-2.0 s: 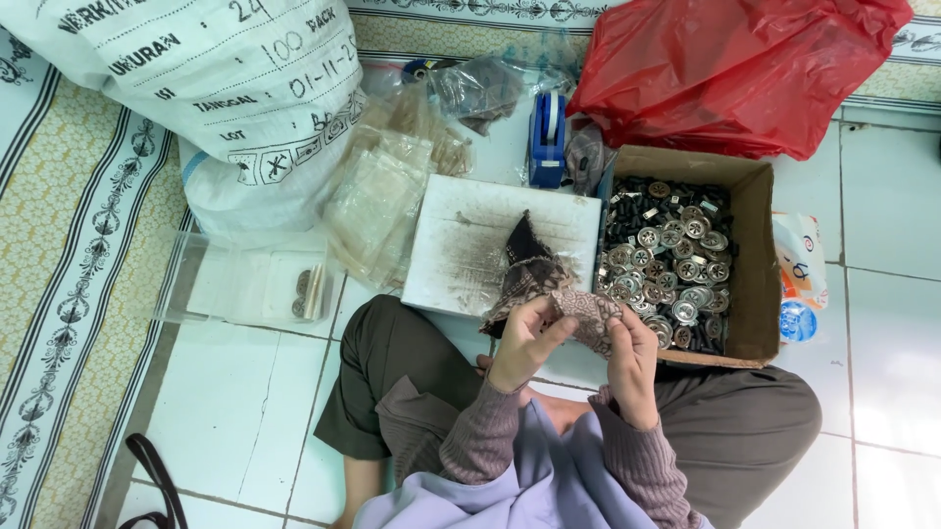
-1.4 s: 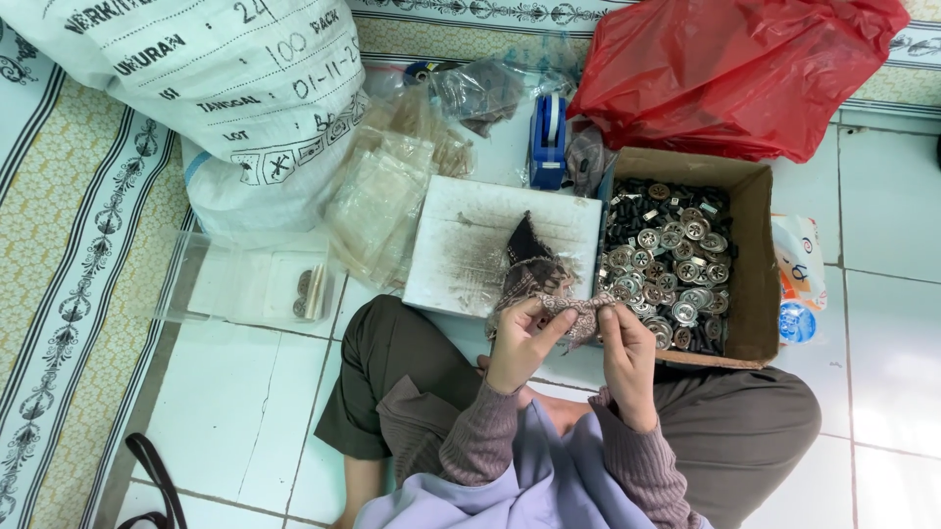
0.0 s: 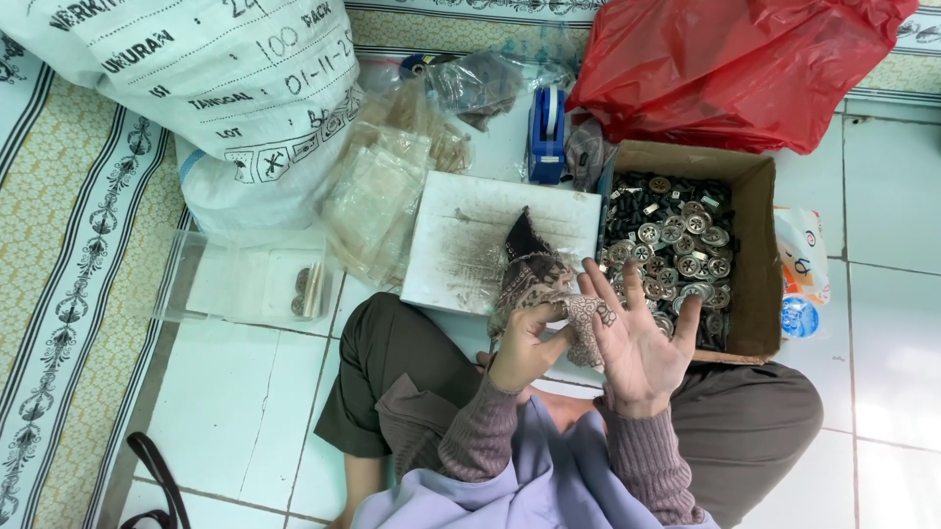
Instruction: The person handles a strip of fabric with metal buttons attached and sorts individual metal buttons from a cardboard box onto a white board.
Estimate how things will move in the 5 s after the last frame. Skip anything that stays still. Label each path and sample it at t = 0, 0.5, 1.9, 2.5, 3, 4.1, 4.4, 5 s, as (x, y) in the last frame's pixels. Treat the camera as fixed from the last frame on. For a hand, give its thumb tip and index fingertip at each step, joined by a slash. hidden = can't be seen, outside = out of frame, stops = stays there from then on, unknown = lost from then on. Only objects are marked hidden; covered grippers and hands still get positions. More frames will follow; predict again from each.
brown patterned cloth: (544, 287) (542, 285) (546, 283) (572, 292) (546, 277) (546, 281) (546, 282) (541, 273)
left hand: (584, 325)/(587, 319) (570, 307)/(570, 337) (541, 333)/(558, 329) (474, 296)/(537, 264) (490, 308)/(590, 281) (493, 318)/(579, 297) (496, 313)/(585, 290) (598, 330)/(586, 297)
right hand: (701, 297)/(634, 258) (686, 300)/(610, 261) (622, 311)/(629, 321) (701, 312)/(695, 293) (608, 334)/(604, 324) (609, 318)/(586, 314) (625, 317)/(597, 313) (615, 313)/(601, 295)

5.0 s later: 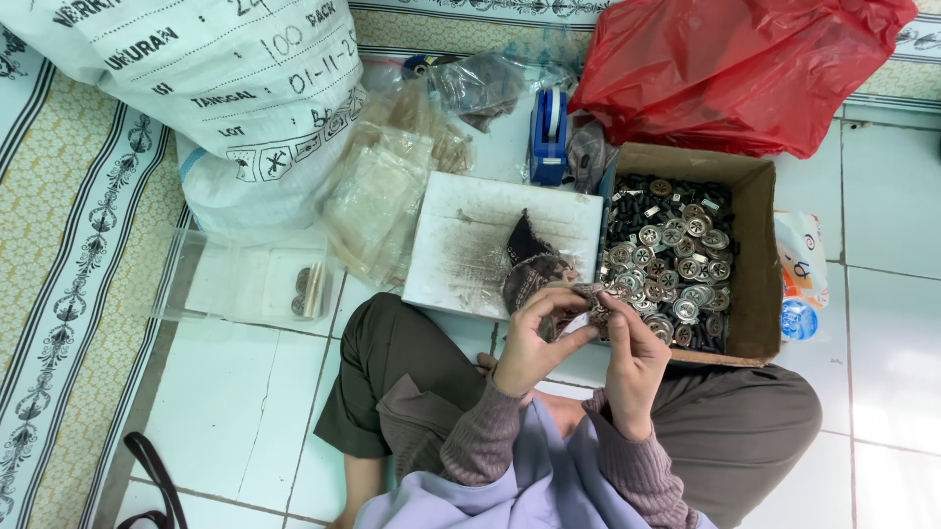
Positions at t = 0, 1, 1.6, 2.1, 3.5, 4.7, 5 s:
left hand: (597, 333)/(586, 299) (569, 311)/(569, 319) (578, 318)/(561, 329) (561, 305)/(554, 321) (529, 303)/(537, 309) (519, 306)/(543, 314) (532, 308)/(541, 315)
right hand: (614, 315)/(601, 297) (602, 313)/(607, 282) (611, 315)/(614, 283) (616, 317)/(624, 284) (619, 322)/(623, 281) (613, 331)/(610, 289) (605, 335)/(603, 291)

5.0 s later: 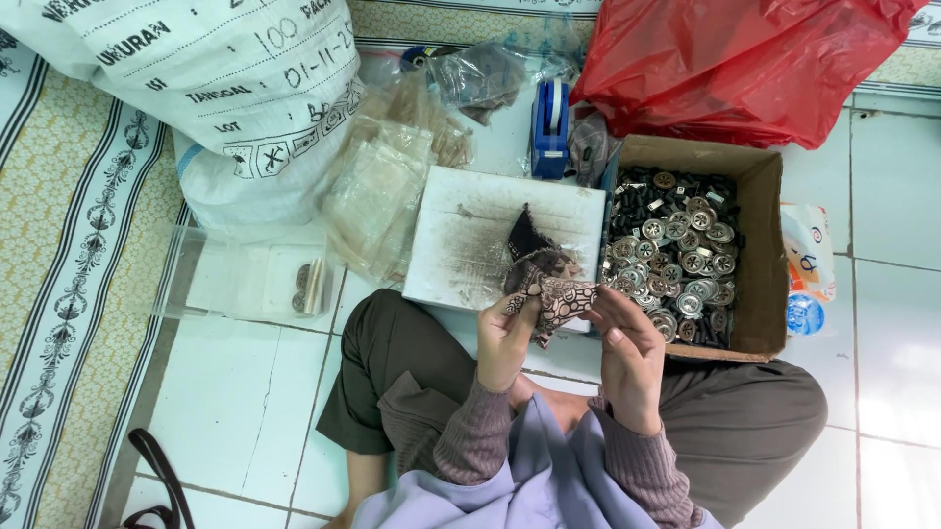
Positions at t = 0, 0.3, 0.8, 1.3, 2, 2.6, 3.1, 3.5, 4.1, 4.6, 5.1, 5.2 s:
brown patterned cloth: (547, 282) (546, 279) (541, 282) (574, 312) (557, 288) (544, 285) (542, 283) (539, 288) (506, 136) (484, 150) stops
left hand: (536, 305)/(545, 311) (553, 318)/(540, 313) (570, 310)/(547, 330) (462, 289)/(512, 261) (581, 328)/(572, 298) (553, 319)/(551, 289) (529, 309)/(528, 302) (536, 314)/(534, 294) (496, 164)/(499, 140) (549, 213)/(547, 191) (642, 282)/(643, 248) (627, 297)/(636, 262)
right hand: (611, 332)/(608, 287) (612, 326)/(609, 283) (565, 339)/(564, 348) (658, 316)/(652, 303) (595, 322)/(600, 319) (570, 327)/(571, 319) (559, 349)/(547, 310) (547, 316)/(539, 300) (527, 148)/(526, 127) (579, 204)/(585, 186) (638, 293)/(681, 268) (630, 301)/(667, 271)

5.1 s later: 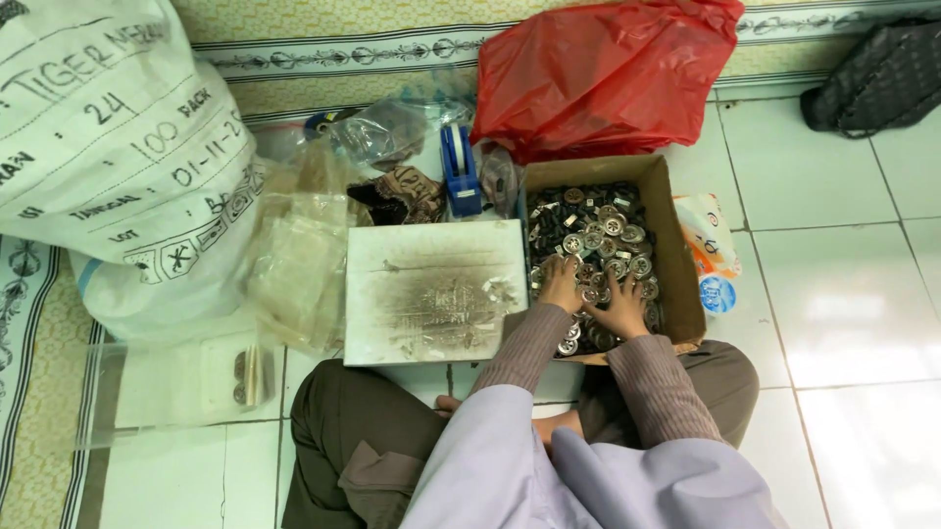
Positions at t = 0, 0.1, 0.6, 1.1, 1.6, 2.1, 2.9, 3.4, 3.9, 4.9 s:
left hand: (578, 290)/(572, 258) (569, 307)/(569, 272) (561, 299)/(564, 281) (580, 271)/(567, 260) (575, 275)/(577, 264) (589, 279)/(583, 271) (590, 277)/(595, 265) (588, 283)/(595, 268) (591, 278)/(592, 266) (587, 285)/(586, 271)
right hand: (577, 302)/(610, 269) (572, 310)/(599, 275) (583, 307)/(584, 283) (589, 279)/(596, 266) (605, 280)/(606, 271) (595, 283)/(601, 271) (590, 288)/(595, 283) (591, 288)/(603, 270) (594, 288)/(602, 268) (601, 283)/(613, 276)

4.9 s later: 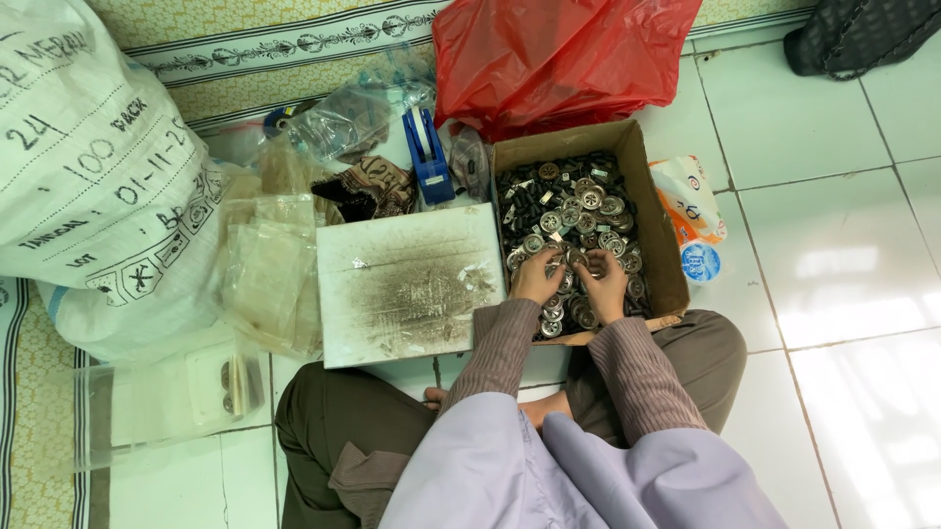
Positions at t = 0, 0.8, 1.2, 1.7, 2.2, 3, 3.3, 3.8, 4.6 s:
round metal button: (573, 257) (488, 263) (471, 254) stops
left hand: (562, 265)/(561, 251) (482, 254)/(481, 246) (466, 271)/(465, 256) (471, 272)/(466, 252) (554, 257)/(564, 237) (548, 267)/(549, 257) (560, 258)/(556, 254) (543, 252)/(548, 241) (563, 257)/(561, 249)
right hand: (577, 262)/(588, 253) (498, 266)/(495, 254) (479, 278)/(474, 258) (481, 276)/(477, 253) (549, 291)/(571, 251) (566, 263)/(565, 259) (579, 252)/(573, 253) (577, 254)/(579, 247) (569, 265)/(574, 260)

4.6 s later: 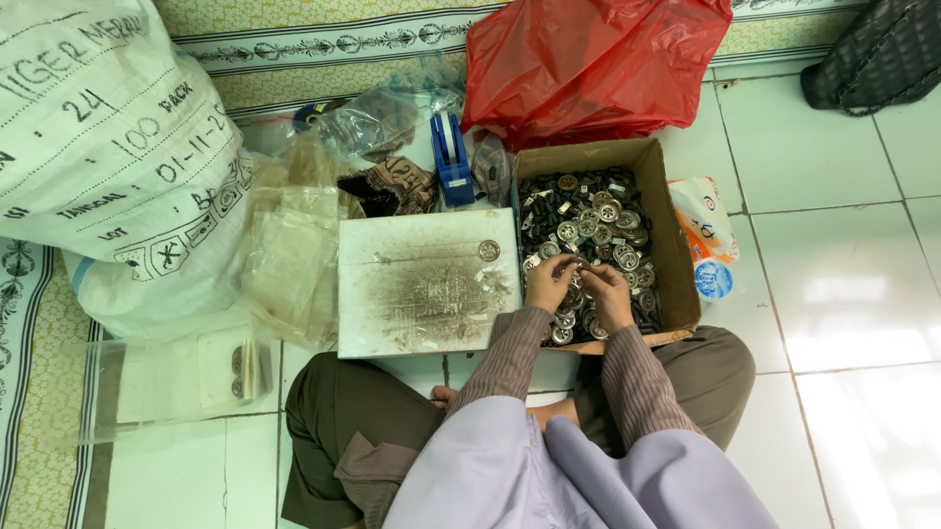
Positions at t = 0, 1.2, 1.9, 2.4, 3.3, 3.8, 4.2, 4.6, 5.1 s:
round metal button: (576, 270) (455, 258) (462, 252) stops
round metal button: hidden hidden hidden hidden hidden hidden (579, 271) (581, 261) (450, 255)
left hand: (577, 265)/(575, 257) (457, 260)/(451, 243) (472, 278)/(475, 257) (466, 265)/(467, 251) (553, 295)/(552, 277) (559, 263)/(555, 251) (569, 267)/(571, 261) (576, 270)/(574, 263) (451, 257)/(446, 251)
right hand: (582, 273)/(587, 269) (482, 284)/(487, 261) (479, 286)/(483, 258) (570, 266)/(571, 256) (574, 291)/(576, 281) (593, 280)/(597, 266) (586, 275)/(586, 270) (582, 268)/(577, 263) (476, 269)/(479, 246)

